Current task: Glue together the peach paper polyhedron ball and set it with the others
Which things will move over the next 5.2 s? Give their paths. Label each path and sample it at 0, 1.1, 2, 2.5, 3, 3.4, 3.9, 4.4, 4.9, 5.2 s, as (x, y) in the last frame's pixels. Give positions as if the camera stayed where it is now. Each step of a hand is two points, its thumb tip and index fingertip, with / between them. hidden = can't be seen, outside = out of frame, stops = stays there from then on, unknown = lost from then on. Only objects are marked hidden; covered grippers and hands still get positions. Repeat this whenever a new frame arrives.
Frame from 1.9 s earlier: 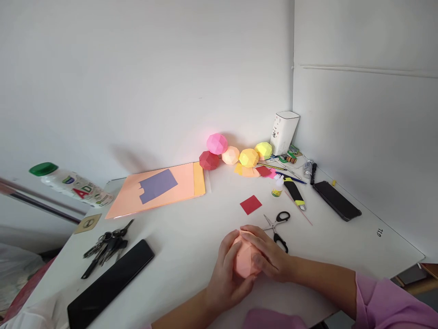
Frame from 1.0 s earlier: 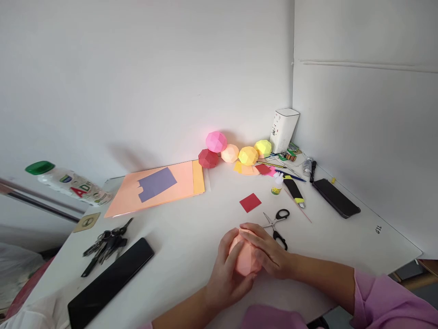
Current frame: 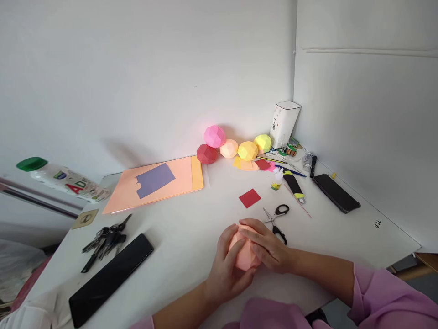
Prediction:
large peach paper polyhedron ball: (245, 250) (246, 248) (246, 243) (246, 244) (236, 234) (240, 237) (245, 249) (247, 250) (247, 249) (247, 241)
left hand: (249, 263)/(247, 238) (247, 262)/(238, 235) (252, 263)/(238, 234) (251, 267)/(232, 225) (220, 234)/(223, 219) (222, 224)/(243, 222) (227, 232)/(252, 229) (230, 235)/(251, 229) (228, 234)/(252, 228) (236, 244)/(250, 225)
right hand: (255, 245)/(240, 230) (256, 249)/(243, 225) (247, 268)/(245, 220) (250, 269)/(245, 226) (257, 245)/(249, 218) (257, 245)/(253, 223) (254, 262)/(248, 224) (253, 260)/(246, 226) (254, 254)/(246, 226) (257, 233)/(248, 218)

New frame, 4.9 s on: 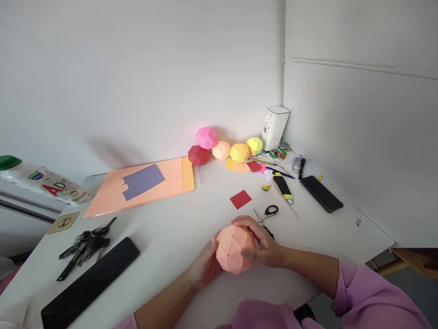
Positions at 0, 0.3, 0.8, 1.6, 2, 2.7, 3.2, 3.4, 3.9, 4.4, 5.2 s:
large peach paper polyhedron ball: (235, 249) (236, 241) (235, 237) (231, 232) (233, 235) (234, 234) (228, 228) (225, 225) (232, 232) (233, 234) (237, 226)
left hand: (217, 234)/(241, 228) (224, 244)/(240, 225) (223, 245)/(229, 226) (230, 248)/(220, 219) (233, 254)/(218, 221) (232, 252)/(216, 219) (211, 230)/(225, 215) (212, 224)/(229, 215) (216, 227)/(240, 227) (213, 227)/(243, 231) (224, 235)/(234, 218)
right hand: (242, 254)/(235, 226) (245, 232)/(237, 218) (238, 257)/(240, 216) (244, 240)/(239, 211) (241, 245)/(238, 212) (244, 222)/(231, 217) (246, 239)/(232, 213) (243, 237)/(235, 214) (247, 219)/(239, 214) (246, 215)/(239, 216) (243, 239)/(240, 208)

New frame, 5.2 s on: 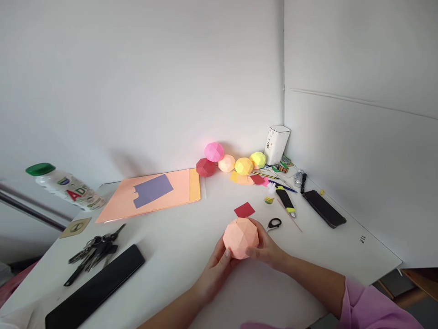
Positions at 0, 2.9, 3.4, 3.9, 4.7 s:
large peach paper polyhedron ball: (241, 238) (254, 145) stops
left hand: (229, 245)/(238, 228) (235, 243)/(239, 242) (235, 243)/(239, 242) (235, 242)/(239, 242) (239, 258)/(248, 249)
right hand: (247, 249)/(243, 219) (260, 166)/(262, 163) (256, 165)/(257, 163) (259, 160)/(260, 158) (233, 255)/(224, 278)

